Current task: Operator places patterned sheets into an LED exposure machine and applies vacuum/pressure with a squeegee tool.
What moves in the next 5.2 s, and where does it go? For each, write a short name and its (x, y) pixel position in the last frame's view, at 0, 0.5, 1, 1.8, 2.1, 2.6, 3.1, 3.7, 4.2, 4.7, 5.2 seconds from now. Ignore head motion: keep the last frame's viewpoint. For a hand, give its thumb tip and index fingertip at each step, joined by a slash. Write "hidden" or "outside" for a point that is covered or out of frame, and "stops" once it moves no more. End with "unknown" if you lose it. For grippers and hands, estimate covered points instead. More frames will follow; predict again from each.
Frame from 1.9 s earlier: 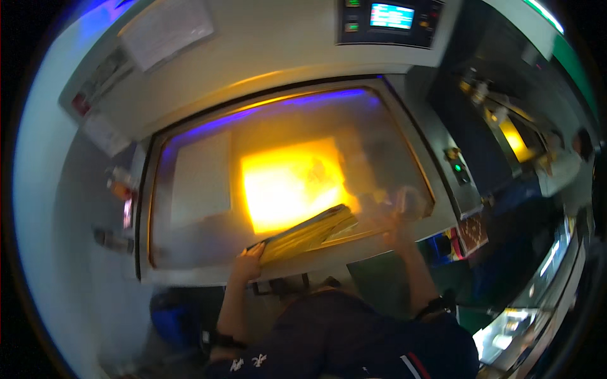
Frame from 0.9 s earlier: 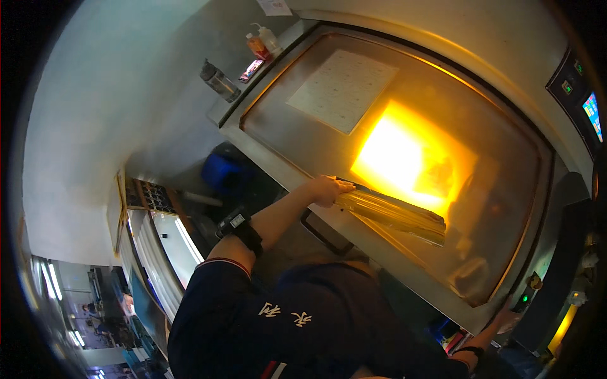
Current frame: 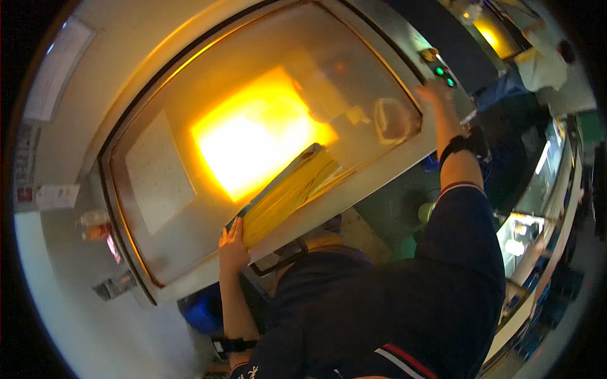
yellow squeegee with blue edge: (283, 194) (181, 178) (204, 153) (224, 229) (245, 215) (271, 196) (266, 197) (266, 197) (266, 197) (266, 197) hidden
white circle-patterned sheet: hidden hidden hidden hidden hidden hidden (150, 166) (150, 166) (150, 166) (214, 158) (259, 218)
metal-framed vacuum lid with handle: hidden hidden hidden hidden hidden (199, 120) (201, 137) (151, 212) (84, 258) (71, 262) (144, 357)
left hand: (246, 249)/(241, 219) (155, 213)/(151, 201) (197, 177)/(189, 163) (214, 252)/(201, 231) (236, 261)/(214, 240) (242, 293)/(231, 280) (201, 292)/(193, 280) (163, 291)/(164, 262) (99, 306)/(94, 264) (73, 294)/(66, 244) (128, 263)/(118, 222)
right hand: (417, 89)/(429, 87) (335, 272)/(353, 257) (270, 242)/(280, 214) (278, 213)/(248, 198) (292, 195)/(265, 185) (298, 184)/(285, 170) (268, 177)/(274, 164) (271, 241)/(292, 236) (205, 184)/(214, 174) (261, 157)/(279, 139) (290, 259)/(300, 254)

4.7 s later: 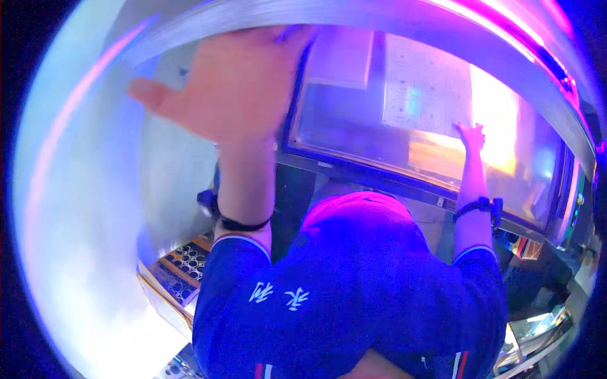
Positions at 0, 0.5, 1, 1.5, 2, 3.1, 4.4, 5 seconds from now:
white circle-patterned sheet: (427, 87) (435, 180) (403, 286) (315, 301) hidden hidden hidden hidden
white circle-patterned sheet: hidden hidden (264, 349) (264, 349) (309, 349) (378, 115) (373, 69) (373, 69)
dark perforated sheet: hidden hidden (327, 360) (340, 352) (353, 296) (468, 180) (469, 101) (469, 101)
metal-framed vacuum lid with handle: (379, 11) (529, 361) (529, 361) (529, 361) (529, 361) (529, 361) (405, 65) (419, 98)
left hand: (129, 99)/outside (378, 138)/(381, 60) (445, 243)/(458, 237) (376, 341)/(375, 339) (366, 338)/(364, 330) (319, 130)/(326, 115) (412, 259)/(444, 226) (386, 147)/(389, 121)
right hand: (460, 129)/(478, 132) (423, 231)/(424, 230) (348, 270)/(350, 261) (290, 283)/(289, 275) (326, 308)/(333, 328) (502, 189)/(503, 191) (548, 267)/(566, 262) (433, 237)/(447, 235)

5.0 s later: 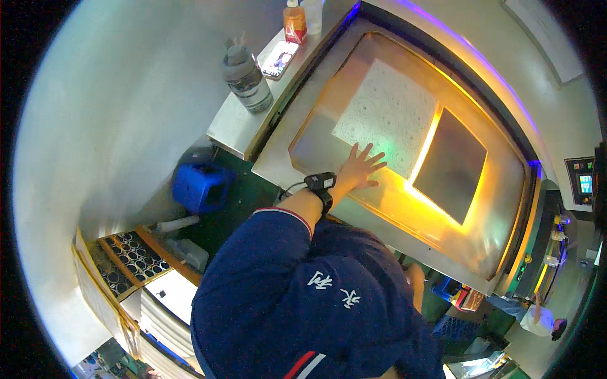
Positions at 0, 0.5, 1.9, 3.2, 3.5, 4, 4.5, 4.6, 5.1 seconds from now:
yellow squeegee with blue edge: hidden hidden hidden (388, 92) (376, 181) (418, 156) (462, 159) (470, 136) (425, 240)
metal-framed vacuum lid with handle: (413, 152) (409, 150) (394, 153) (386, 177) stops
left hand: (377, 185)/(385, 163) (378, 186)/(385, 163) (377, 226)/(384, 205) (356, 83)/(374, 77) (343, 162)/(359, 154) (388, 155)/(402, 136) (440, 147)/(453, 140) (450, 124)/(462, 120) (398, 230)/(414, 218)
right hand: (395, 272)/(406, 272) (395, 269)/(404, 269) (411, 268)/(413, 260) (420, 125)/(415, 108) (409, 210)/(407, 193) (445, 186)/(444, 167) (480, 184)/(479, 168) (487, 164)/(486, 147) (448, 256)/(446, 242)

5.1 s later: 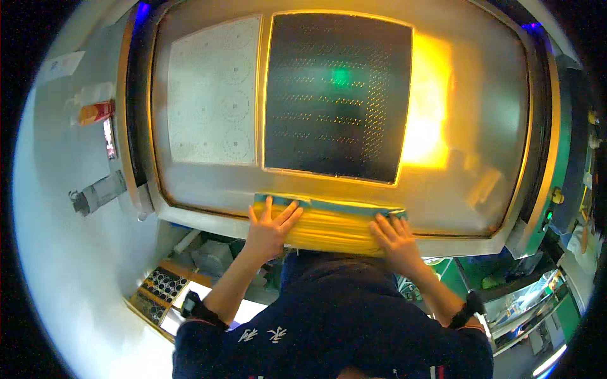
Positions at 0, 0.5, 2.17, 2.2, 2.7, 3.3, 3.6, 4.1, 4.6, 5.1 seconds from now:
yellow squeegee with blue edge: (329, 226) (323, 16) (353, 182) (352, 182) (354, 190) (298, 191) (244, 49) (276, 128) (249, 166) (252, 172)
left hand: (280, 226)/(300, 202) (263, 24)/(282, 4) (300, 213)/(312, 185) (300, 214)/(312, 187) (302, 220)/(314, 192) (249, 201)/(258, 178) (223, 89)/(218, 75) (236, 143)/(239, 126) (211, 182)/(215, 163) (218, 184)/(224, 180)
right hand: (387, 233)/(375, 216) (388, 29)/(361, 2) (520, 193)/(538, 196) (522, 195)/(539, 199) (530, 198)/(545, 205) (423, 238)/(440, 227) (366, 255)/(388, 246) (322, 222)/(342, 201) (307, 192)/(312, 164) (278, 170)/(261, 141)

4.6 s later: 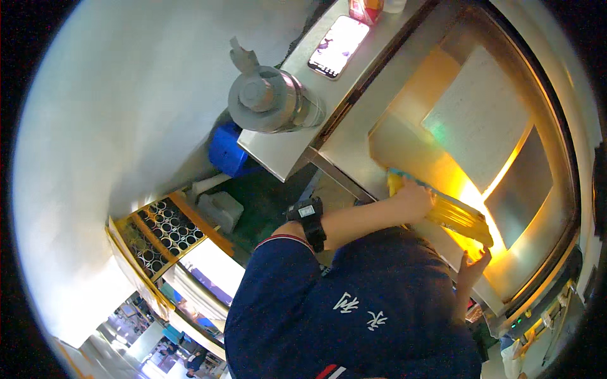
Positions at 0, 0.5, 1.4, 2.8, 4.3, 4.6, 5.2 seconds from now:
yellow squeegee with blue edge: (444, 210) (424, 206) (410, 197) stops
white circle-patterned sheet: hidden hidden (516, 109) (493, 138) (376, 336) (292, 340) hidden
left hand: (421, 205)/(432, 191) (402, 199)/(404, 197) (395, 197)/(399, 174) (442, 179)/(452, 153) (375, 177)/(397, 165) (393, 170)/(412, 156) (330, 211)/(351, 212)
right hand: (466, 254)/(486, 245) (477, 239)/(489, 221) (470, 255)/(485, 250) unknown

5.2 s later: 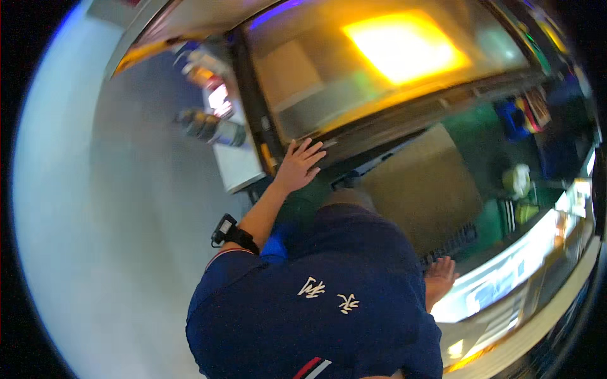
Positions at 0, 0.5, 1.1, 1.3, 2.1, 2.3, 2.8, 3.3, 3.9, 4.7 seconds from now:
left hand: (314, 171)/(319, 152) (254, 178)/(246, 167) stops
right hand: (458, 274)/(453, 259) (398, 112)/(407, 100) (364, 89)/(368, 73) stops

